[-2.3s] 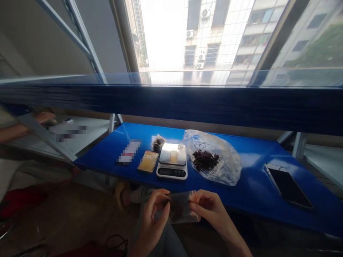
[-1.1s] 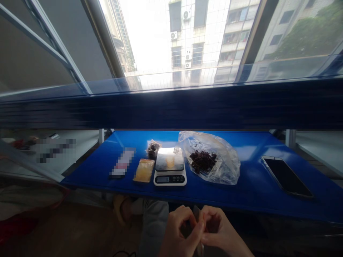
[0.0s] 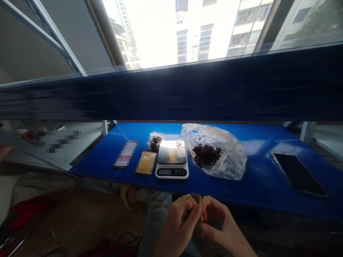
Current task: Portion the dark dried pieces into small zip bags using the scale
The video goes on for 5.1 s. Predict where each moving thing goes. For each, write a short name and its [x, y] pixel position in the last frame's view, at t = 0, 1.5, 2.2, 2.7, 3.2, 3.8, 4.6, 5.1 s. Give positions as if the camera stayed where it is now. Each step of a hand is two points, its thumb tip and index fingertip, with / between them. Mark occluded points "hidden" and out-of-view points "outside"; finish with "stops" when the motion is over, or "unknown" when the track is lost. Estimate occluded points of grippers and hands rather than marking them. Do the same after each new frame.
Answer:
small clear zip bag: [198, 206] [188, 200] [186, 201] [184, 195] [186, 192] [187, 195] [187, 194] [181, 192]
left hand: [200, 203]/[201, 222] [189, 199]/[191, 212] [189, 207]/[192, 214] [188, 201]/[192, 208] [187, 198]/[192, 209] [189, 201]/[193, 209] [191, 201]/[195, 207] [187, 198]/[191, 208]
right hand: [200, 227]/[204, 219] [190, 212]/[188, 201] [190, 213]/[183, 201] [194, 208]/[188, 200] [196, 205]/[193, 202] [196, 207]/[191, 202] [197, 205]/[191, 201] [192, 200]/[186, 197]

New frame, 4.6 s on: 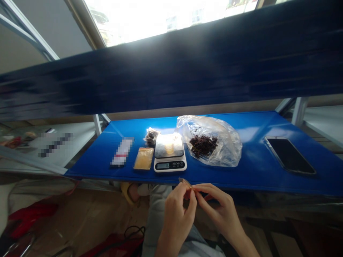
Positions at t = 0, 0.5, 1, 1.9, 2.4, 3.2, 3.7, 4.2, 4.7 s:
small clear zip bag: [186, 185] [180, 184] [190, 185] [195, 186] [204, 194] [197, 167] [204, 124] [203, 131] [207, 131]
left hand: [191, 190]/[195, 196] [186, 189]/[191, 197] [189, 191]/[190, 203] [185, 196]/[183, 205] [207, 207]/[197, 179] [198, 170]/[194, 158] [201, 148]/[192, 134] [197, 126]/[198, 125] [199, 127]/[200, 127]
right hand: [196, 194]/[191, 191] [191, 190]/[186, 188] [201, 178]/[196, 178] [202, 181]/[205, 181] [204, 186]/[211, 191] [212, 157]/[200, 157] [210, 116]/[210, 116] [208, 122]/[205, 123] [212, 121]/[211, 124]

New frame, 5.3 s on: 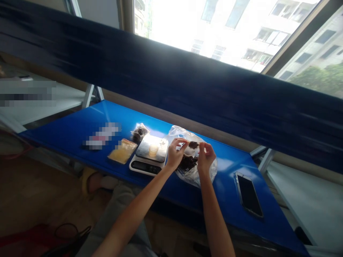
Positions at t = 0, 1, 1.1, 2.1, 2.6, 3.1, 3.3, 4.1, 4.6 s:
left hand: [188, 143]/[188, 143] [185, 140]/[185, 140] [184, 140]/[185, 140] [188, 144]/[188, 145] [188, 145]/[188, 148] [182, 143]/[183, 145] [180, 141]/[181, 143] [186, 140]/[187, 141] [182, 141]/[183, 141]

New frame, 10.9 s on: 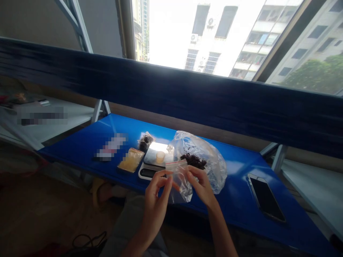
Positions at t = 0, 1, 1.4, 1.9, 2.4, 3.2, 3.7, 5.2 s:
small clear zip bag: [179, 181] [167, 185] [168, 187] [164, 184] [149, 190] [140, 200] [132, 210] [141, 201]
left hand: [173, 176]/[173, 175] [160, 174]/[166, 181] [159, 179]/[161, 184] [156, 175]/[157, 179] [142, 178]/[145, 182] [133, 192]/[136, 195] [122, 201]/[128, 202] [136, 192]/[147, 191]
right hand: [190, 172]/[178, 173] [177, 174]/[176, 179] [178, 176]/[175, 179] [170, 178]/[169, 179] [152, 180]/[152, 183] [139, 198]/[138, 198] [138, 207]/[140, 206] [146, 193]/[149, 195]

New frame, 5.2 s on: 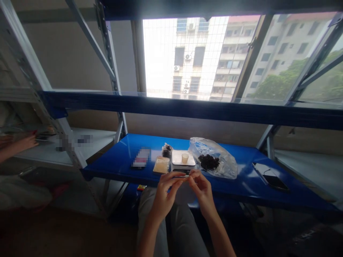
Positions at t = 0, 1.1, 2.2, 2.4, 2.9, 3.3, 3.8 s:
small clear zip bag: [183, 189] [184, 194] [181, 166] [184, 160] [164, 163] [160, 167] [159, 167]
left hand: [181, 179]/[188, 179] [180, 182]/[184, 185] [181, 155]/[180, 158] [186, 150]/[184, 153] [162, 154]/[162, 153] [158, 155]/[157, 157] [159, 160]/[157, 154]
right hand: [188, 178]/[189, 182] [189, 182]/[190, 185] [188, 152]/[187, 159] [189, 149]/[188, 154] [182, 155]/[181, 156] [193, 150]/[192, 153] [193, 150]/[192, 153]

